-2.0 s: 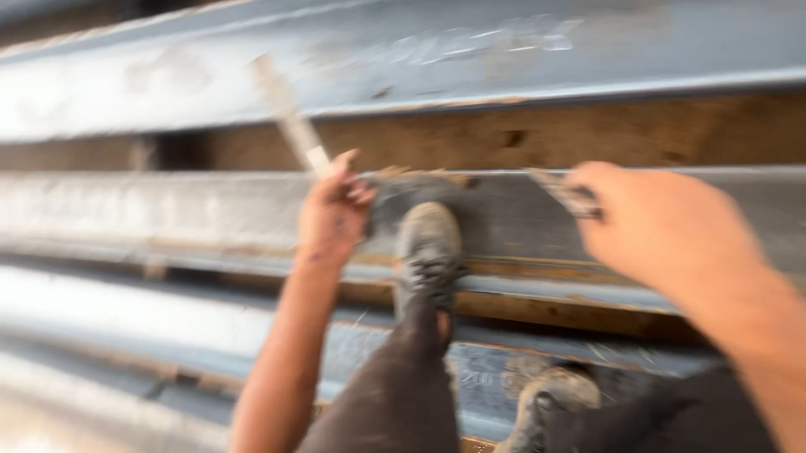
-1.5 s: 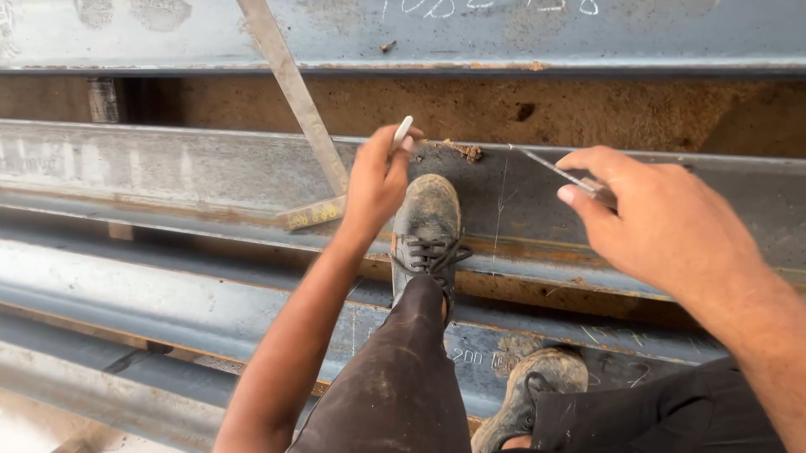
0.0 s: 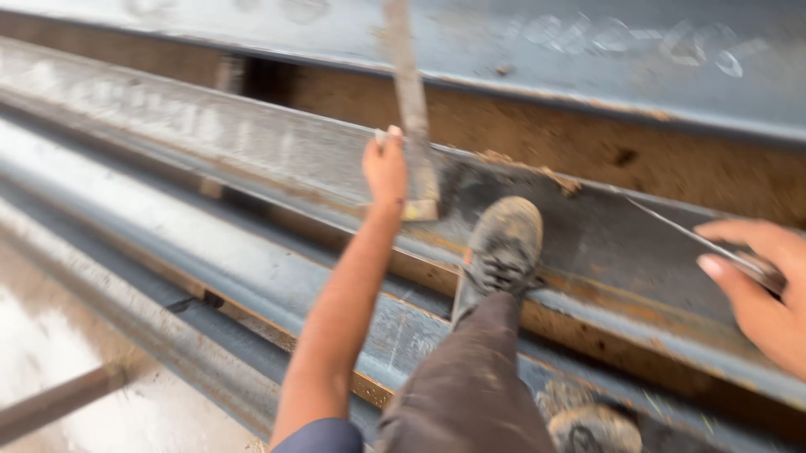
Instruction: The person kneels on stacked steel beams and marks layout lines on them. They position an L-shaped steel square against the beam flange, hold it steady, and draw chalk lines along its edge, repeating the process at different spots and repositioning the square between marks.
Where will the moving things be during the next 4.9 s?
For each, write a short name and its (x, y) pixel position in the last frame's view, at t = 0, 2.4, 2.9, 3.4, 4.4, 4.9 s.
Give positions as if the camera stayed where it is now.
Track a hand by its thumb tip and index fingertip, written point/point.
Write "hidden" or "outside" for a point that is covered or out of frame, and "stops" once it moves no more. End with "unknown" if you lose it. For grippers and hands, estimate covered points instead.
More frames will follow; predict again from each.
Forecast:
large steel L-square: (412, 113) hidden hidden outside hidden hidden
small steel L-square: (712, 244) outside outside hidden hidden hidden
right hand: (700, 265)/(695, 235) outside outside unknown

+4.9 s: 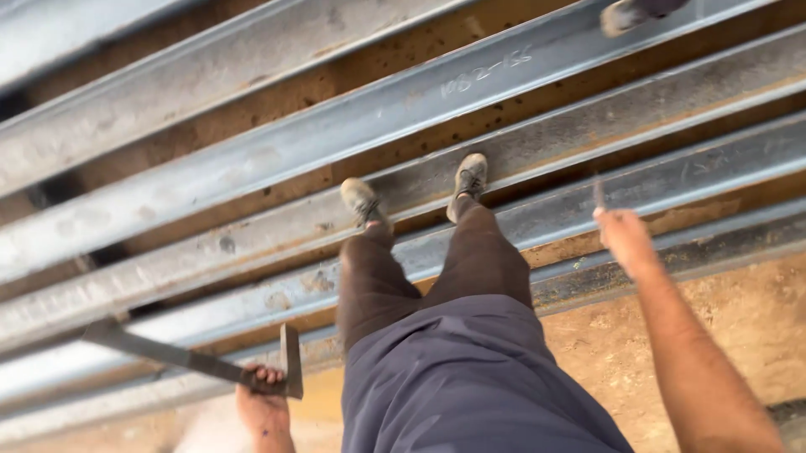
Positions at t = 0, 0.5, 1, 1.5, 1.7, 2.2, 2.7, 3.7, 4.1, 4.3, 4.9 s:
large steel L-square: (201, 362) (279, 189) (330, 170) (363, 164) (380, 171) (371, 168) (395, 175) (405, 180) stops
small steel L-square: (600, 198) (459, 124) (452, 134) (423, 165) (423, 165) hidden hidden hidden hidden hidden hidden
white chalk stick: hidden hidden hidden (352, 153) (370, 163) (381, 171) (390, 178) (428, 168) (430, 172) stops
left hand: (246, 369)/(252, 369) (295, 210)/(303, 210) (317, 156)/(326, 159) (357, 154)/(361, 155) (375, 163)/(381, 163) (381, 176)/(385, 173) (389, 179)/(388, 177) (411, 193)/(398, 174) (393, 196)/(391, 177) (393, 195)/(393, 177) (396, 187)/(394, 179)
right hand: (597, 213)/(601, 222) (476, 148)/(487, 145) (471, 145)/(479, 142) (447, 172)/(449, 155) (397, 192)/(396, 166) (397, 194)/(391, 168) (407, 188)/(415, 174) (418, 170)/(429, 170) (418, 176)/(430, 173) stops

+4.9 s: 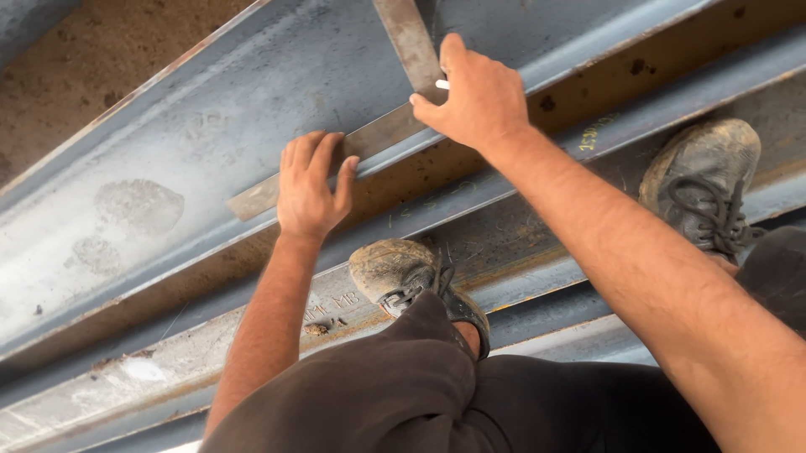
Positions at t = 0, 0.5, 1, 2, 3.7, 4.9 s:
large steel L-square: (371, 137) (371, 137) (371, 133) (378, 124) (377, 112) (377, 113)
white chalk stick: (443, 84) (437, 77) (434, 74) outside hidden hidden
left hand: (354, 158)/(337, 135) (351, 158)/(338, 136) (350, 156)/(337, 135) (378, 161)/(344, 123) (380, 152)/(346, 113) (380, 151)/(346, 112)
right hand: (415, 100)/(449, 67) (414, 97)/(443, 65) (411, 93)/(442, 62) outside outside outside

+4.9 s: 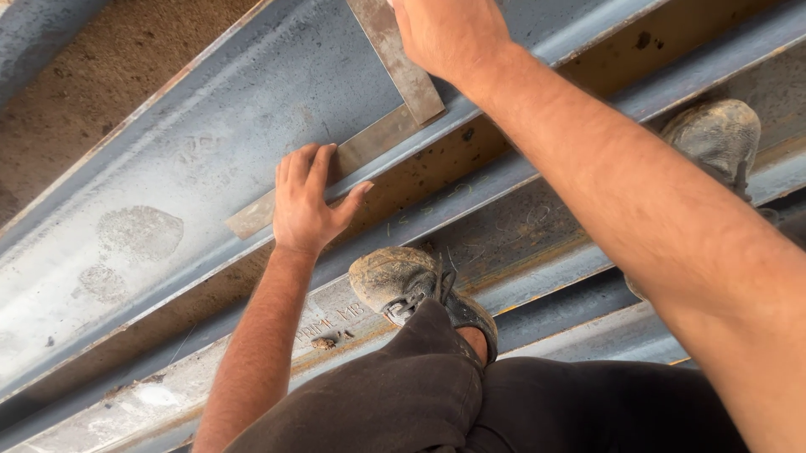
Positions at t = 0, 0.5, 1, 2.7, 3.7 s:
large steel L-square: (363, 146) (361, 143) (367, 148) (412, 38) outside
white chalk stick: hidden (446, 105) (446, 41) (455, 211) hidden
left hand: (366, 185)/(331, 146) (365, 181)/(331, 144) (357, 159)/(329, 156) (398, 186)/(396, 137) (356, 122)/(349, 61)
right hand: outside/(402, 0) (455, 103)/(465, 106) (460, 15)/(460, 41) (426, 159)/(431, 181) outside

